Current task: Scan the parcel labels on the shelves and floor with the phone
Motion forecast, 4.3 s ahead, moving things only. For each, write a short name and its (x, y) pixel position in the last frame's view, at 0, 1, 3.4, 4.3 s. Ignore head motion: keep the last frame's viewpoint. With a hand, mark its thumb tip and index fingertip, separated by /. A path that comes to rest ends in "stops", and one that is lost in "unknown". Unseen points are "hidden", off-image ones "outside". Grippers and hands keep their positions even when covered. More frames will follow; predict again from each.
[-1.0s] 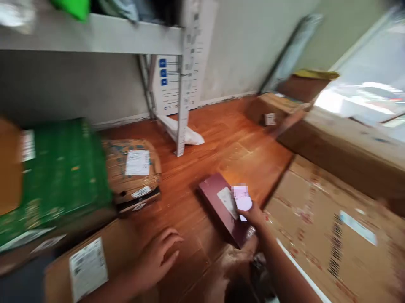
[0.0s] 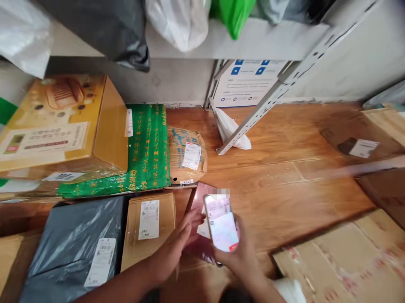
smartphone: (221, 222) hidden (94, 276) hidden

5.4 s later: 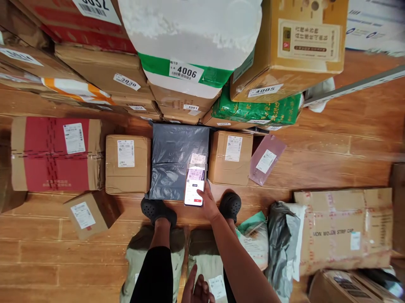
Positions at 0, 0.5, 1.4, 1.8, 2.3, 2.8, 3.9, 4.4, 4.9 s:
smartphone: (196, 181) (197, 180) (188, 201) (161, 284) outside (90, 271) (93, 183) (84, 185) (38, 207)
left hand: (200, 268)/(197, 266) (202, 266)/(200, 267) (195, 268)/(195, 263) (164, 281)/(164, 283) outside (81, 251)/(98, 239) (105, 254)/(113, 250) unknown
right hand: (196, 188)/(195, 179) (198, 186)/(197, 178) (188, 223)/(189, 194) outside/(172, 251) outside (83, 286)/(104, 241) (99, 177)/(99, 175) (86, 181)/(92, 177) (25, 223)/(50, 197)

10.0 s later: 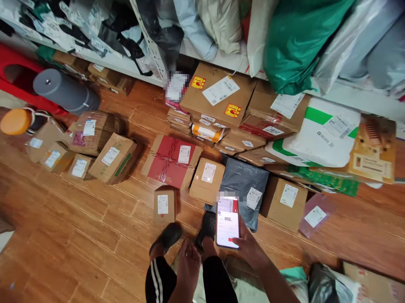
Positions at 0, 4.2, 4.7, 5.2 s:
smartphone: (227, 221) hidden (149, 206) (144, 185)
small cardboard box with white label: (165, 205) (138, 190) (149, 179) (138, 180)
left hand: (187, 244)/(187, 241) (143, 193)/(145, 180) (158, 180)/(156, 167) (142, 191)/(146, 188)

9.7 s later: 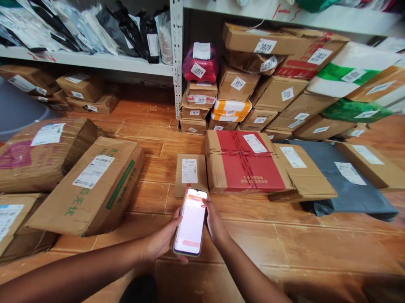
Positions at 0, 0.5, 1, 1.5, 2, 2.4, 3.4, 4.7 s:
smartphone: (191, 222) (190, 210) (189, 212) (188, 211) (188, 213) (187, 212) (189, 211) (192, 218)
left hand: (184, 215)/(191, 205) (180, 234)/(187, 195) (185, 222)/(186, 196) (182, 230)/(185, 196) (177, 235)/(187, 199) (178, 233)/(186, 199) (178, 231)/(187, 197) (182, 240)/(191, 204)
right hand: (201, 198)/(196, 200) (197, 214)/(192, 201) (193, 221)/(191, 202) (194, 211)/(191, 205) (197, 200)/(191, 210) (196, 206)/(191, 213) (197, 207)/(194, 213) (192, 204)/(193, 203)

